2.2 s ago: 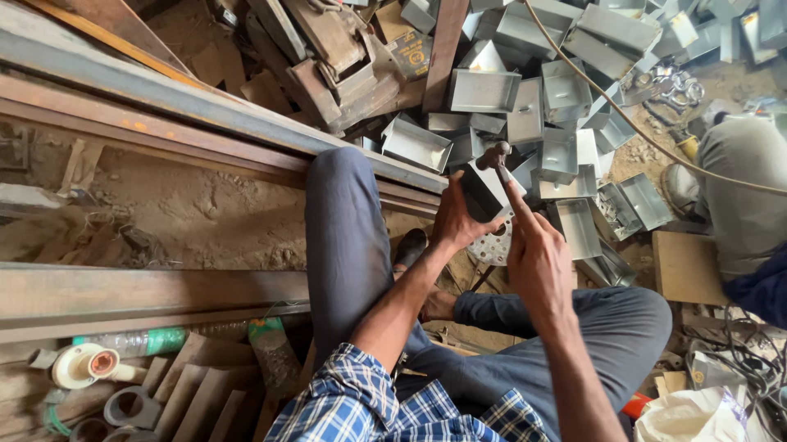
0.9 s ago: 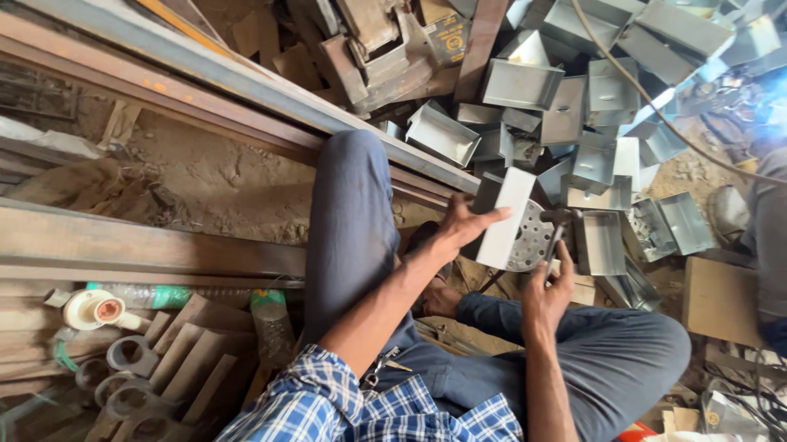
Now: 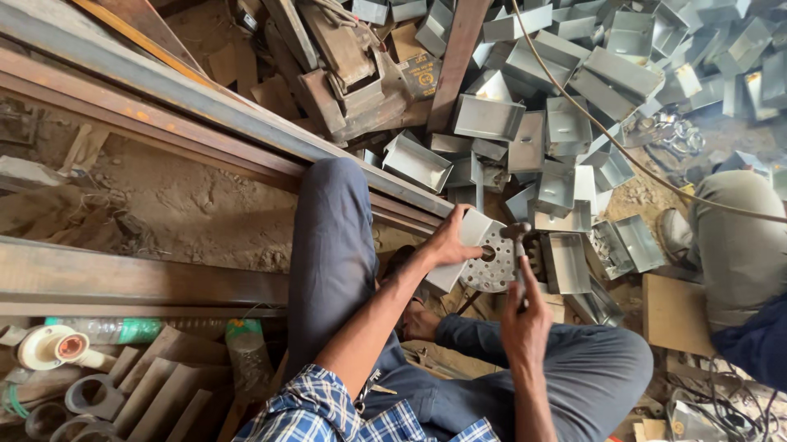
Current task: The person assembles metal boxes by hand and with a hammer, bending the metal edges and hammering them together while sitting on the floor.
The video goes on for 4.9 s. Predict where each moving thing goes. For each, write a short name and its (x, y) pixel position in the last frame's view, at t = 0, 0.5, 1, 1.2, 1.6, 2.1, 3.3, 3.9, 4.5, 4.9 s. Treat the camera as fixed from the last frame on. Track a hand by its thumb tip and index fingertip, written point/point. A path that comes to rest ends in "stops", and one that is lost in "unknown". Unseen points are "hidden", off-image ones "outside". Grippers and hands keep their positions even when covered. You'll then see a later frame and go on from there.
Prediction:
ball-peen hammer: (520, 257) (505, 234) (523, 234) (603, 223) (536, 225) (532, 256) (555, 246) (507, 247) (525, 253) (524, 251)
folded sheet-metal box: (459, 248) (460, 251) (464, 250) (463, 249) (465, 252) (465, 253) (486, 212) (485, 210) (484, 209) (492, 207)
left hand: (481, 253)/(470, 205) (479, 256)/(472, 208) (483, 255)/(475, 208) (483, 254)/(475, 207) (484, 257)/(476, 209) (485, 260)/(475, 212) (485, 243)/(479, 240) (484, 242)/(476, 239) (482, 242)/(474, 236) (490, 260)/(516, 256)
right hand: (512, 281)/(528, 254) (507, 269)/(513, 236) (522, 269)/(529, 234) (570, 261)/(593, 233) (532, 269)/(539, 232) (525, 288)/(537, 256) (554, 295)/(566, 258) (515, 301)/(513, 256) (525, 294)/(534, 251) (523, 301)/(528, 258)

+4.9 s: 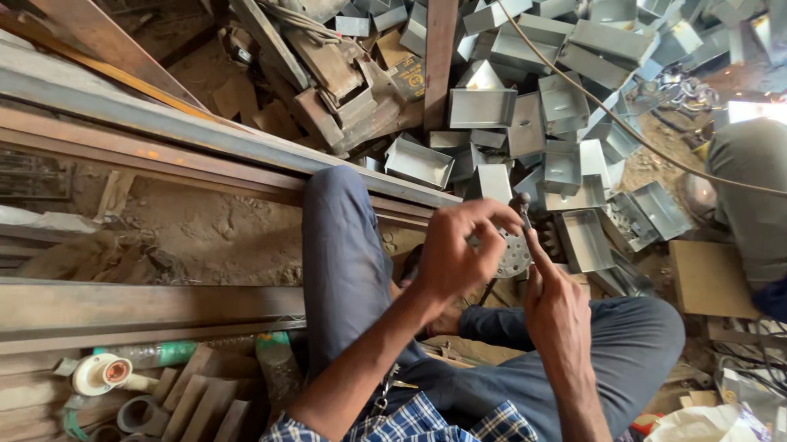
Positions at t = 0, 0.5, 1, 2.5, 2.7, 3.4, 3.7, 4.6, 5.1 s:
ball-peen hammer: (526, 222) (526, 226) (528, 226) (544, 233) (526, 243) (523, 248) (513, 254) stops
left hand: (491, 230)/(514, 223) (513, 281)/(541, 268) (512, 281)/(537, 269) (508, 212)/(499, 182) (508, 207)/(500, 178) (503, 200)/(497, 180) stops
right hand: (532, 270)/(531, 229) (523, 277)/(531, 237) (524, 280)/(536, 233) (539, 260)/(559, 228) (527, 267)/(538, 240) (520, 268)/(526, 260) (512, 275)/(524, 251) stops

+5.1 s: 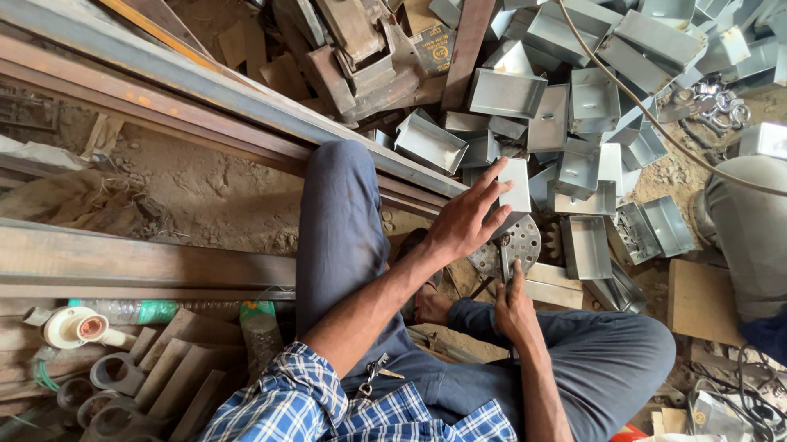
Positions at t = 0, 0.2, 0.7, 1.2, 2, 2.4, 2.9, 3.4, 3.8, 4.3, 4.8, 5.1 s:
ball-peen hammer: (504, 263) (504, 262) (504, 264) (504, 264) (503, 264) (504, 264) (504, 264) (503, 266) (502, 267) (504, 267) (535, 257) (535, 259)
folded sheet-metal box: (505, 192) (505, 192) (505, 192) (505, 192) (505, 192) (505, 192) (505, 192) (505, 192) (505, 192) (501, 204) (494, 209) (490, 205)
left hand: (509, 208)/(507, 184) (508, 208)/(506, 183) (509, 209)/(506, 184) (509, 210)/(505, 185) (509, 210)/(506, 185) (510, 210)/(507, 185) (510, 210)/(507, 185) (510, 210)/(509, 185) (511, 210)/(508, 185) (502, 217)/(498, 192) (487, 208)/(497, 192) (493, 221)/(494, 192)
right hand: (501, 286)/(520, 261) (501, 286)/(521, 260) (501, 285)/(521, 259) (500, 287)/(520, 260) (499, 287)/(519, 260) (501, 288)/(521, 262) (499, 287)/(521, 260) (487, 294)/(522, 266) (487, 294)/(525, 265) (501, 282)/(515, 264) (523, 277)/(523, 268) (527, 280)/(554, 257)

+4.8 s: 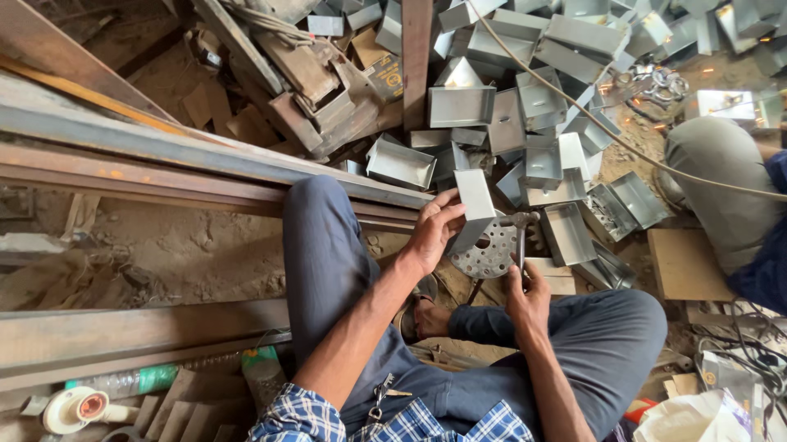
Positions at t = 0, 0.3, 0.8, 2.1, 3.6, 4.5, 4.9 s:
ball-peen hammer: (520, 247) (518, 249) (556, 209) (513, 253) (521, 226) (521, 254) (530, 246)
folded sheet-metal box: (471, 209) (467, 206) (459, 198) (462, 194) (457, 240) (457, 241) (453, 212)
left hand: (463, 209)/(470, 192) (471, 220)/(468, 193) (466, 212)/(470, 216) (476, 223)/(470, 211) (476, 243)/(462, 196) (462, 198)/(461, 207) (460, 219)/(459, 211)
right hand: (513, 269)/(511, 260) (515, 270)/(535, 243) (547, 257)/(563, 217) (511, 277)/(517, 248) (518, 263)/(526, 230) (514, 276)/(526, 249) (523, 281)/(538, 249)

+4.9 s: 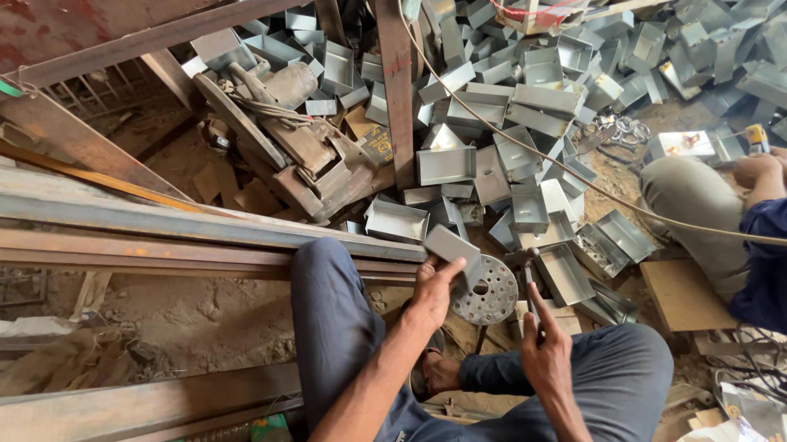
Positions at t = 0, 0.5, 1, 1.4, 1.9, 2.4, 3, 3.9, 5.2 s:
ball-peen hammer: (529, 281) (512, 254) (532, 244) (529, 248) (511, 267) (522, 293) (537, 300) (506, 291) (514, 302)
folded sheet-metal box: (453, 255) (460, 264) (462, 258) (462, 257) (462, 256) (453, 248) (430, 263) (449, 280) (453, 295)
left hand: (461, 262)/(459, 254) (475, 265)/(469, 260) (478, 259)/(474, 259) (478, 259)/(474, 258) (477, 258)/(472, 260) (478, 259)/(469, 246) (429, 255)/(421, 250) (453, 285)/(453, 280) (447, 289)/(454, 281)
right hand: (527, 316)/(537, 283) (521, 301)/(522, 260) (540, 297)/(542, 257) (540, 299)/(538, 258) (528, 310)/(525, 269) (518, 320)/(527, 292) (531, 318)/(540, 301) (514, 319)/(515, 292) (513, 324)/(518, 291)

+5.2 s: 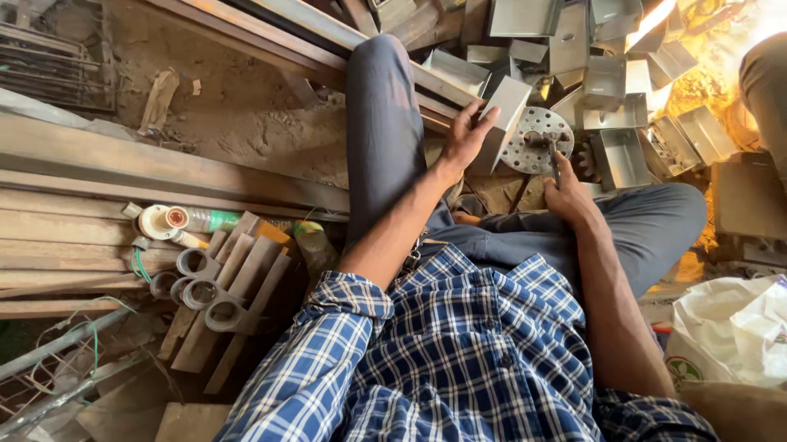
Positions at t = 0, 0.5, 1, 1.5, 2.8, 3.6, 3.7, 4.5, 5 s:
ball-peen hammer: (552, 157) (554, 159) (550, 163) (550, 157) (540, 125) (545, 98) (528, 127) (589, 80) (574, 99)
folded sheet-metal box: (499, 122) (496, 121) (491, 124) (504, 111) (504, 109) (508, 106) (509, 105) (519, 143) (523, 140)
left hand: (496, 111)/(503, 109) (493, 109)/(497, 112) (487, 118)/(486, 107) (507, 144)/(499, 122) (508, 153)/(496, 155) (512, 152)/(494, 150) (512, 150)/(499, 148) (527, 124)/(529, 126) (534, 118)/(530, 124)
right hand: (546, 178)/(559, 148) (547, 176)/(560, 147) (543, 180)/(565, 156) (545, 176)/(559, 156) (554, 171)/(545, 134) (551, 145)/(557, 106) (543, 158)/(539, 124) (589, 130)/(602, 87) (584, 144)/(586, 107)

